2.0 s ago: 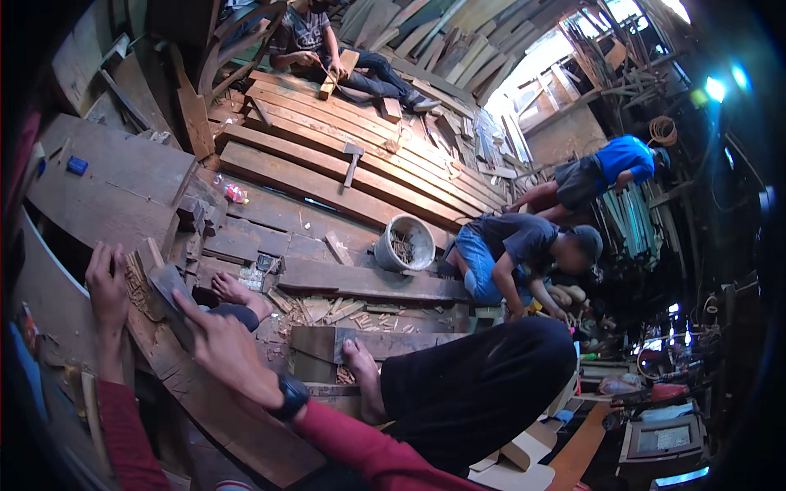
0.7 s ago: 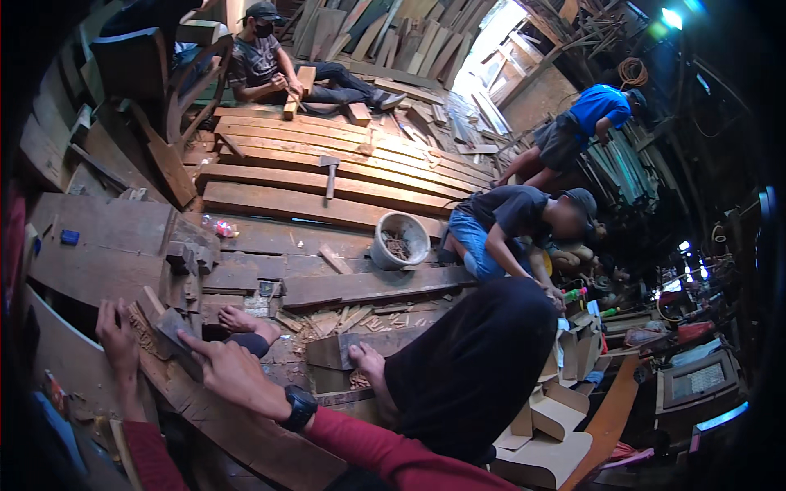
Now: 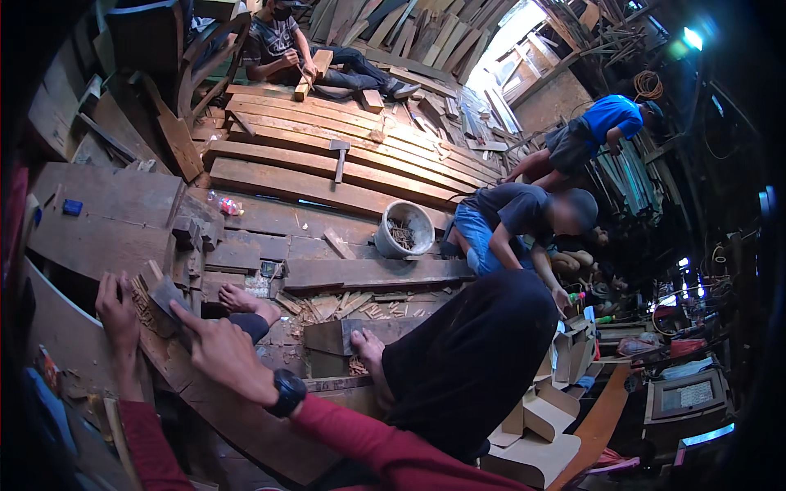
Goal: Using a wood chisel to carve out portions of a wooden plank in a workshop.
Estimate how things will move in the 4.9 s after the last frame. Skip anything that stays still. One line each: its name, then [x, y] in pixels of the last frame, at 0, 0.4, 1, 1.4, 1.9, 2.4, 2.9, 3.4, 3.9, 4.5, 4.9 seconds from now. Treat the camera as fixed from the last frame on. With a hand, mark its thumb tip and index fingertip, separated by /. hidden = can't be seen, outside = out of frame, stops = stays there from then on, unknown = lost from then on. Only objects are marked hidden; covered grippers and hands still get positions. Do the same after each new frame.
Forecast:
partly carved wooden plank: [203, 390] [204, 394] [198, 396] [203, 378] [207, 378] [213, 378] [211, 390] [213, 389] [210, 402] [230, 383] [276, 406]
flat wide metal chisel blade: [169, 301] [170, 304] [167, 308] [187, 315] [171, 270] [200, 303] [265, 380] [284, 386] [281, 395] [299, 385] [343, 393]
left hand: [121, 276]/[119, 284] [121, 278]/[118, 280] [115, 282]/[112, 289] [132, 273]/[128, 282] [133, 274]/[129, 285] [133, 274]/[131, 279] [114, 283]/[113, 290] [112, 279]/[111, 283] [138, 365]/[131, 357] [219, 406]/[221, 408] [255, 420]/[257, 418]
right hand: [198, 334]/[178, 299] [201, 342]/[178, 304] [202, 348]/[178, 307] [212, 339]/[192, 311] [199, 307]/[183, 281] [226, 329]/[212, 307] [299, 412]/[275, 384] [312, 413]/[291, 385] [316, 416]/[294, 392] [333, 412]/[310, 386] [374, 426]/[348, 399]

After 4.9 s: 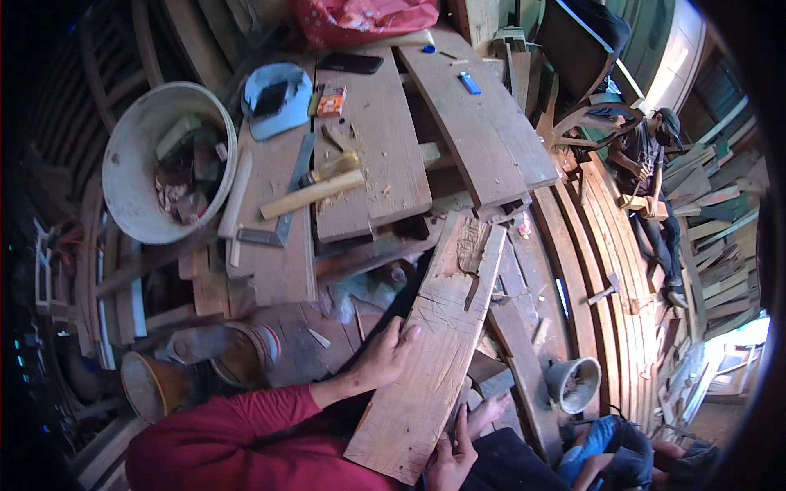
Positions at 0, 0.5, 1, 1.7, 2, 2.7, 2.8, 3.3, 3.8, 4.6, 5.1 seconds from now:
partly carved wooden plank: [432, 344] [466, 328] [447, 287] [466, 295] [451, 287] [451, 288] [449, 282] [455, 290] [454, 303] [475, 315] [465, 307]
flat wide metal chisel blade: [463, 398] [492, 372] [488, 333] [486, 326] [483, 325] [482, 321] [484, 311] [496, 313] [490, 326] [519, 318] [508, 304]
left hand: [416, 329]/[406, 329] [464, 292]/[445, 296] [440, 252]/[452, 263] [423, 330]/[441, 343] [394, 340]/[398, 337] [404, 354]/[399, 352] [402, 351]/[397, 350] [408, 357]/[406, 354] [404, 357]/[405, 354] [420, 370]/[421, 375] [413, 370]/[415, 373]
right hand: [435, 434]/[459, 404] [471, 403]/[497, 376] [463, 363]/[491, 340] [457, 355]/[486, 333] [453, 358]/[487, 332] [465, 341]/[482, 324] [466, 333]/[484, 313] [482, 333]/[496, 318] [478, 344]/[490, 329] [509, 340]/[516, 327] [494, 329]/[505, 313]

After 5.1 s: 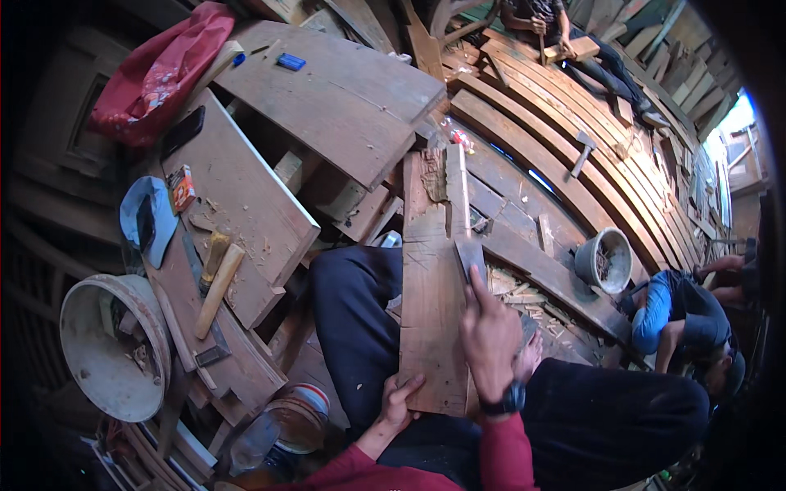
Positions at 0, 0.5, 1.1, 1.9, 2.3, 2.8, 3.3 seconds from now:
flat wide metal chisel blade: [470, 259] [471, 272] [467, 252] [469, 232] [469, 229] [470, 226] [470, 241]
right hand: [471, 295]/[474, 270] [472, 311]/[475, 284] [470, 287]/[472, 267] [470, 255]/[474, 238] [478, 252]/[480, 235] [477, 252]/[479, 236] [482, 265]/[479, 259]

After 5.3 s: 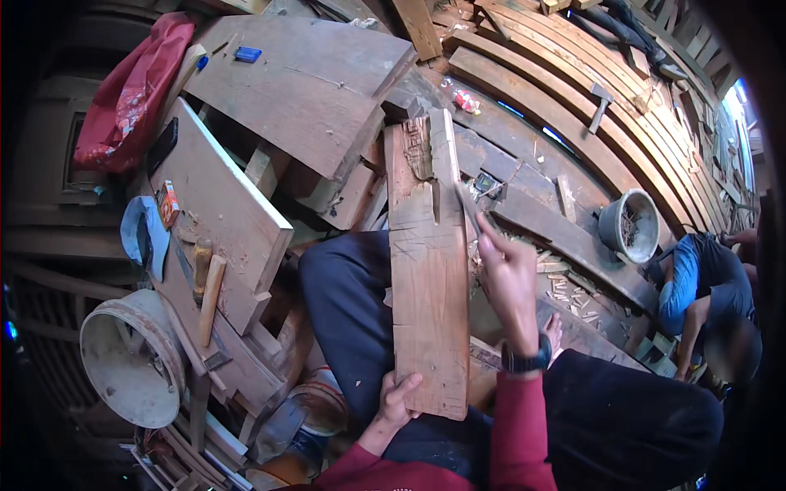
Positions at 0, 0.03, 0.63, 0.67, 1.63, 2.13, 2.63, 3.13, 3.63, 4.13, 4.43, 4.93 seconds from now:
partly carved wooden plank: [429, 261] [431, 261] [428, 260] [429, 258] [430, 261] [430, 262] [433, 259] [427, 257] [429, 260] [430, 259] [423, 261] [386, 259]
flat wide metal chisel blade: [468, 206] [469, 197] [473, 209] [473, 208] [472, 210] [469, 210] [470, 181] [468, 194] [468, 198] [469, 211] [461, 211] [432, 167]
left hand: [416, 372]/[428, 370] [417, 371]/[428, 370] [415, 375]/[427, 369] [413, 375]/[427, 369] [416, 373]/[427, 370] [412, 374]/[426, 372] [411, 372]/[424, 368] [412, 374]/[425, 368] [414, 368]/[427, 366] [416, 368]/[428, 366] [410, 367]/[422, 366] [380, 352]/[393, 346]
right hand: [483, 237]/[483, 215] [484, 237]/[484, 216] [490, 244]/[488, 223] [489, 246]/[487, 225] [487, 241]/[487, 221] [482, 241]/[481, 220] [481, 225]/[479, 208] [483, 239]/[482, 220] [482, 229]/[483, 208] [481, 237]/[481, 213] [473, 232]/[473, 210] [447, 191]/[446, 171]

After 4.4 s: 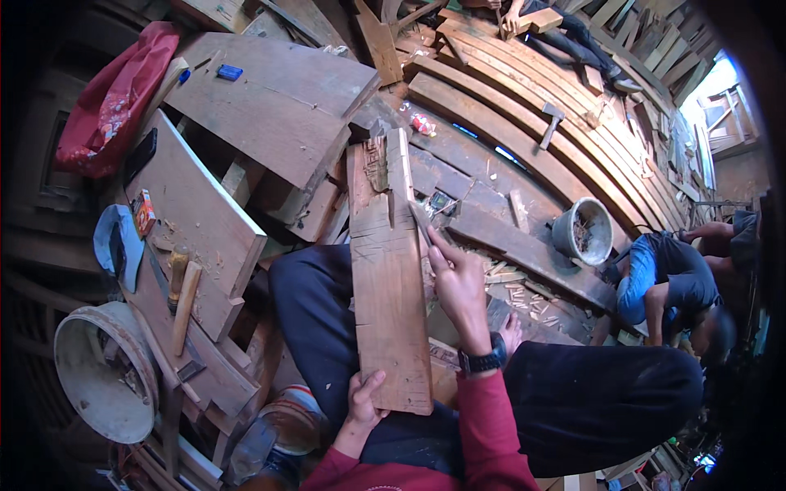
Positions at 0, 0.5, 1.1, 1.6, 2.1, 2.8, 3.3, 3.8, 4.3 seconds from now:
partly carved wooden plank: [387, 270] [353, 269] [366, 261] [358, 263] [341, 272] [335, 283] [344, 272] [393, 278] [397, 285]
flat wide metal chisel blade: [421, 221] [395, 182] [405, 190] [403, 192] [398, 192] [388, 182] [391, 186] [428, 206] [436, 253]
left hand: [380, 369]/[392, 370] [350, 358]/[362, 353] [349, 349]/[368, 345] [338, 346]/[361, 347] [309, 350]/[327, 349] [296, 363]/[310, 357] [317, 352]/[327, 348] [391, 356]/[402, 358] [408, 358]/[414, 354]
right hand: [433, 239]/[432, 220] [408, 203]/[408, 186] [393, 219]/[410, 186] [383, 227]/[405, 185] [376, 226]/[402, 185] [373, 227]/[396, 183] [375, 229]/[398, 184] [430, 225]/[438, 202] [440, 283]/[446, 249]

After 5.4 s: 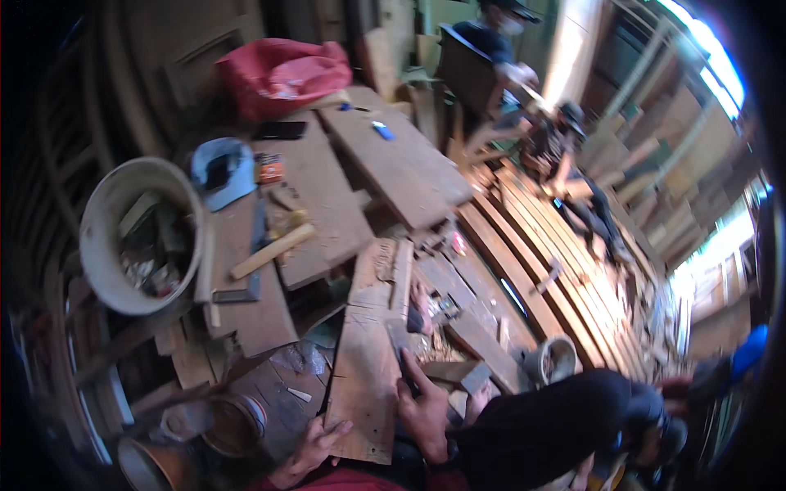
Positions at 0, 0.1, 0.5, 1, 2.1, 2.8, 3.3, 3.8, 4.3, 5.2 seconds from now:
partly carved wooden plank: [368, 350] [377, 351] [346, 333] [337, 315] [335, 310] [327, 314] [336, 317] [361, 321] [382, 300] hidden
flat wide metal chisel blade: [399, 340] [408, 346] [415, 334] [395, 384] [395, 393] [389, 410] [471, 464] [470, 467] [477, 445] outside
left hand: [351, 422]/[353, 427] [342, 422]/[341, 421] [305, 400]/[306, 388] [290, 381]/[295, 376] [284, 369]/[290, 362] [277, 377]/[283, 373] [290, 385]/[297, 378] [336, 389]/[336, 378] [369, 388]/[365, 378] unknown
right hand: [405, 384]/[409, 353] [402, 382]/[409, 348] [401, 374]/[418, 342] [390, 408]/[405, 400] [397, 422]/[411, 408] [405, 441]/[410, 423] outside/[484, 487] [475, 485]/[481, 478] [478, 471]/[489, 463] outside

